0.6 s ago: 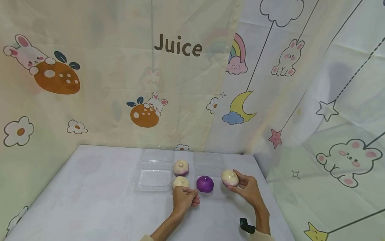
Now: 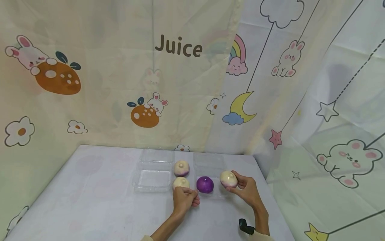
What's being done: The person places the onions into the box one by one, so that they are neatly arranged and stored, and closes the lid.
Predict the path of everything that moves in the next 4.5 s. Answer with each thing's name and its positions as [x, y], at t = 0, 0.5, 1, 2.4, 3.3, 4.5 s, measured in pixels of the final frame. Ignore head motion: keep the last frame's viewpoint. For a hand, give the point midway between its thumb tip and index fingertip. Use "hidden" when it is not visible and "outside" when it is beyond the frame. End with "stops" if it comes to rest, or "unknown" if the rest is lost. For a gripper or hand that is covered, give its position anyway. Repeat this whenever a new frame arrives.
cream and purple onion: [229, 179] [227, 180] [226, 180] [223, 181] [222, 182] [220, 183]
right hand: [231, 181] [230, 181] [228, 181] [225, 183] [223, 185] [222, 186]

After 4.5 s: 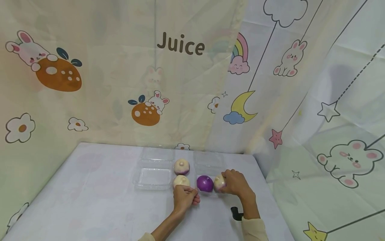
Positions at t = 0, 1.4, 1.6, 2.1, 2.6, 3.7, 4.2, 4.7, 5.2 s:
right hand: [223, 184] [233, 170] [237, 167] [230, 165] [229, 164] [234, 161] stops

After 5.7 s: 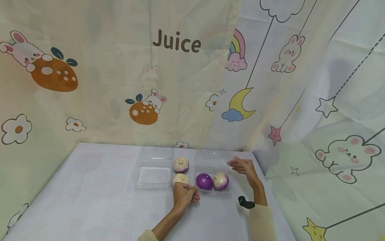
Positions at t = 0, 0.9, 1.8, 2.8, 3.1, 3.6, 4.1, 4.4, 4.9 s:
right hand: [235, 161] [233, 169] [232, 172] [232, 173] [232, 173] [232, 174] [239, 172] [237, 178] [234, 191]

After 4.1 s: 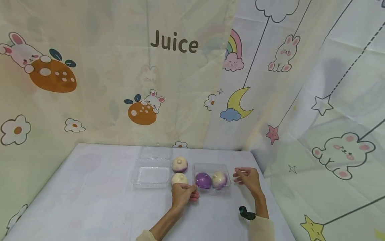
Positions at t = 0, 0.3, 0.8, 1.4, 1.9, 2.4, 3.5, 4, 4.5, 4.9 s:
left hand: [198, 189] [198, 189] [198, 189] [198, 189] [198, 189] [198, 186] [197, 187] [188, 185] [162, 177] [137, 170]
right hand: [237, 171] [235, 177] [233, 189] [233, 191] [233, 190] [233, 187] [235, 185] [237, 182] [241, 174] [241, 170]

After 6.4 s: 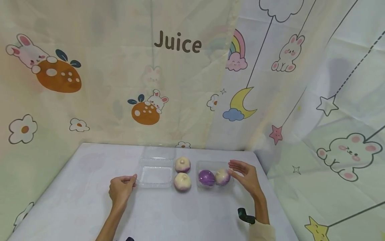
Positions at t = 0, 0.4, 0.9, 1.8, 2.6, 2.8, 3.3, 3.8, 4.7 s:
right hand: [231, 167] [227, 168] [222, 168] [210, 170] [196, 172] [192, 173] [187, 176] [184, 179] [181, 184]

